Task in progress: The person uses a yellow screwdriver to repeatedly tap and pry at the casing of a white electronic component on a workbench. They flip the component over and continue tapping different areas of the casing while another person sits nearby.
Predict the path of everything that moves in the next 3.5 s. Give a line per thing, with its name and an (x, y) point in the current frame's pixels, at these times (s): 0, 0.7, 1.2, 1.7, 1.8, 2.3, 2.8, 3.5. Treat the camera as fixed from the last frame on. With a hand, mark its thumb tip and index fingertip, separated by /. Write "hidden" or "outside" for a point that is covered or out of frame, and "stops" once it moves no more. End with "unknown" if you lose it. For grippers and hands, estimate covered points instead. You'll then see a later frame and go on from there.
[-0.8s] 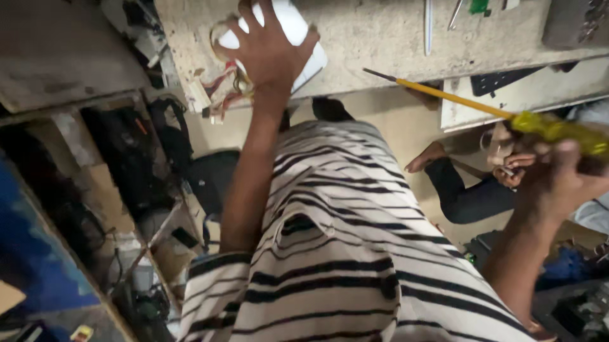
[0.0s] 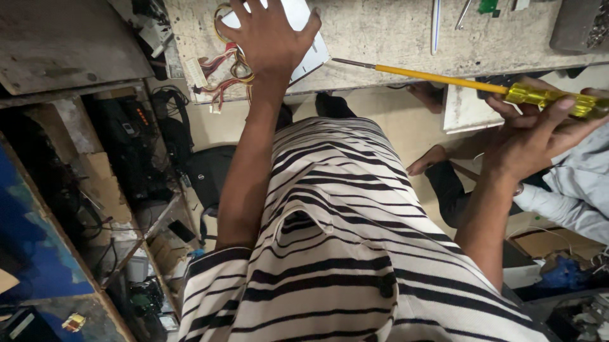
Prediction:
long yellow screwdriver: (481, 86) (476, 85) (479, 88) (470, 104) (463, 111) (468, 97) (469, 63) (448, 31)
left hand: (313, 13)/outside (313, 12)/outside (313, 12)/outside (312, 12)/outside (311, 13)/outside (311, 9)/outside (305, 5)/outside (296, 15)/outside
right hand: (558, 112)/(596, 98) (554, 106)/(600, 94) (559, 107)/(596, 95) (535, 123)/(580, 120) (522, 132)/(563, 137) (534, 109)/(597, 110) (569, 61)/(601, 54) outside

